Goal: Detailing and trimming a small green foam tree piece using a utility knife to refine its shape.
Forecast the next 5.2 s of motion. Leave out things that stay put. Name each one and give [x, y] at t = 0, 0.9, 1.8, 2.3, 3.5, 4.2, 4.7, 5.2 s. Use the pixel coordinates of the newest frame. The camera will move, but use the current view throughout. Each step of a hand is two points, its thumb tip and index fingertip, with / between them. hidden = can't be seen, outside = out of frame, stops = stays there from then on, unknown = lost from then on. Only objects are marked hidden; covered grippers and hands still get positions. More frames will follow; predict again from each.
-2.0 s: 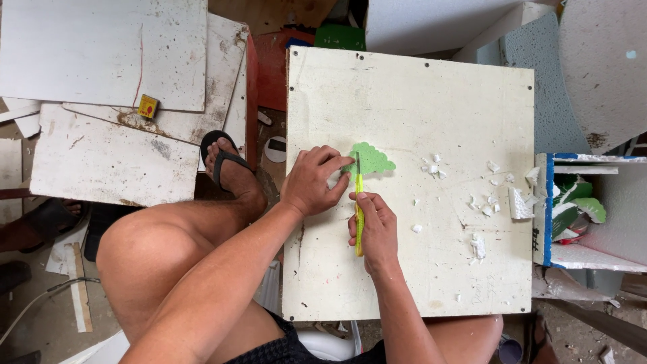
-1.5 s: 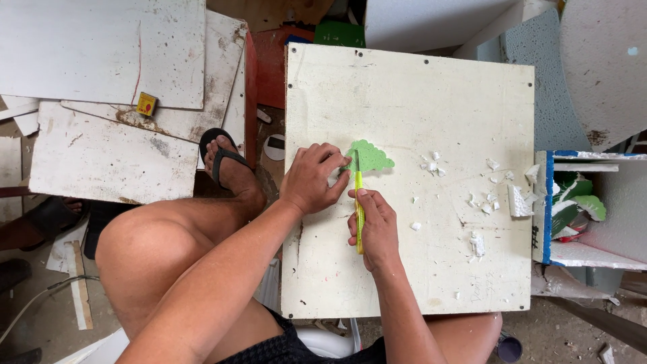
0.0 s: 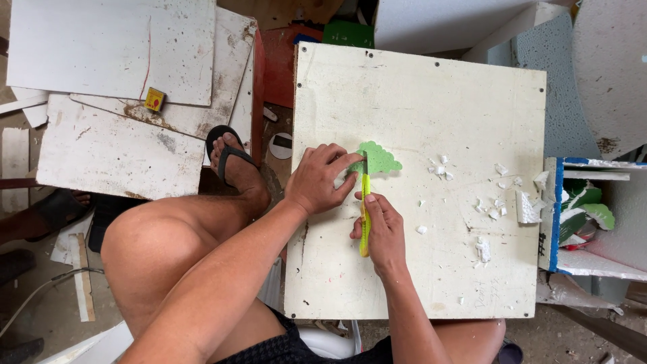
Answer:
right hand: [370, 193]/[350, 194] [368, 197]/[354, 202] [379, 196]/[358, 198] [378, 196]/[357, 199] [376, 198]/[363, 199] [380, 205]/[366, 203] [381, 199]/[365, 196] [385, 196]/[370, 196]

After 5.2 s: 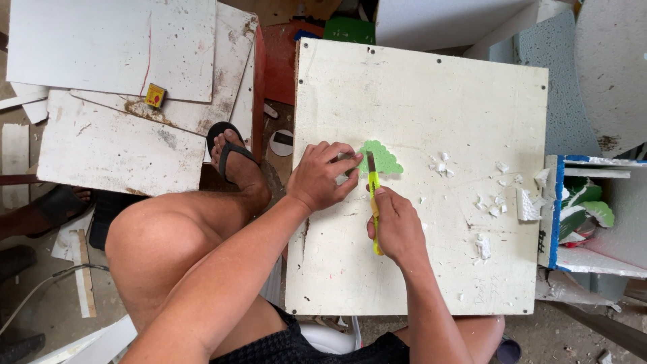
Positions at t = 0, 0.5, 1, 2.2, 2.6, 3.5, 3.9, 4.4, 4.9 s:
yellow utility knife: [375, 203] [373, 211] [364, 200] [367, 203] [379, 210] [389, 194] [406, 198] [399, 194] [408, 198]
right hand: [385, 192]/[370, 192] [384, 202]/[369, 204] [367, 198]/[364, 191] [371, 192]/[356, 191] [384, 201]/[368, 195] [388, 194]/[389, 180] [406, 187]/[401, 176] [399, 185]/[397, 175] [408, 190]/[402, 179]

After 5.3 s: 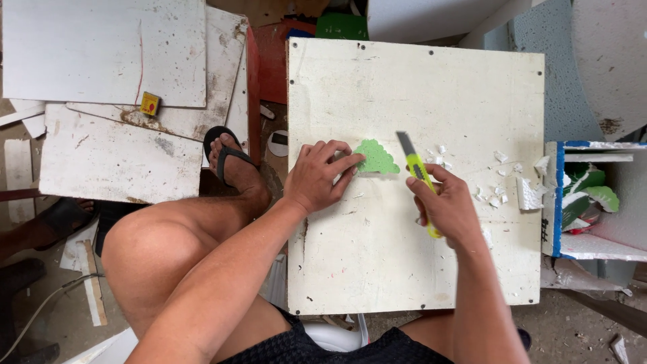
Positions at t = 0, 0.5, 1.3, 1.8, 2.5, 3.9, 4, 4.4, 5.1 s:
yellow utility knife: [421, 182] [398, 174] [412, 188] [366, 206] [363, 203] [362, 207] [362, 207] [361, 211] [360, 218]
right hand: [412, 181]/[412, 169] [381, 172]/[392, 163] [424, 186]/[401, 179] [370, 202]/[355, 199] [368, 196]/[352, 195] [366, 200]/[350, 199] [365, 200]/[350, 199] [364, 204]/[350, 201] [363, 213]/[351, 205]

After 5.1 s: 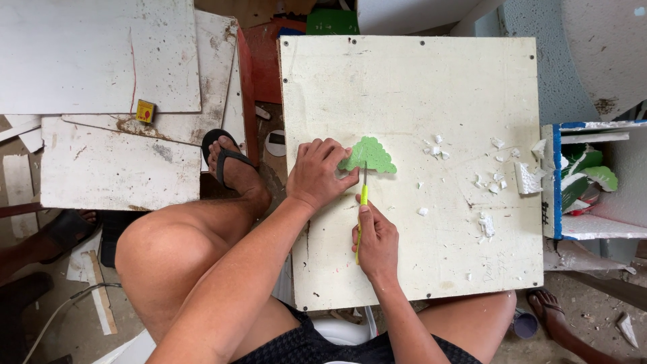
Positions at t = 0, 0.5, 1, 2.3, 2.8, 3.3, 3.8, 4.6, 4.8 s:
yellow utility knife: [362, 212] [371, 212] [368, 195] [364, 202] [363, 211] [375, 196] stops
left hand: [357, 166]/[345, 160] [359, 167]/[347, 160] [360, 167]/[347, 159] [360, 167]/[347, 159] [358, 167]/[346, 159] [356, 169]/[356, 159] [357, 169]/[367, 159] stops
right hand: [365, 207]/[352, 200] [377, 208]/[361, 200] [373, 186]/[356, 180] [369, 194]/[354, 188] [367, 205]/[354, 198] [380, 191]/[363, 182] stops

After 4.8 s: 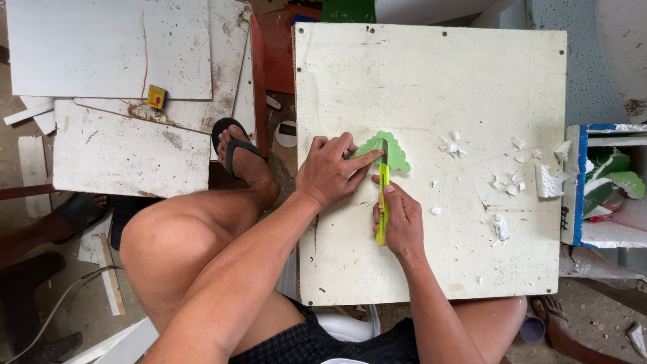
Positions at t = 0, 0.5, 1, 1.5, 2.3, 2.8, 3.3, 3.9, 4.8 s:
yellow utility knife: [383, 192] [384, 192] [383, 191] [383, 191] [382, 191] [381, 193] [382, 194] [382, 200] [389, 212]
left hand: [369, 164]/[381, 153] [369, 164]/[381, 153] [369, 164]/[375, 146] stops
right hand: [389, 186]/[370, 180] [389, 186]/[371, 180] [388, 183]/[369, 180] [390, 181]/[371, 179] [390, 182]/[370, 181] [388, 183]/[371, 181] [390, 185]/[372, 183] [389, 193]/[371, 192] [398, 207]/[379, 200]

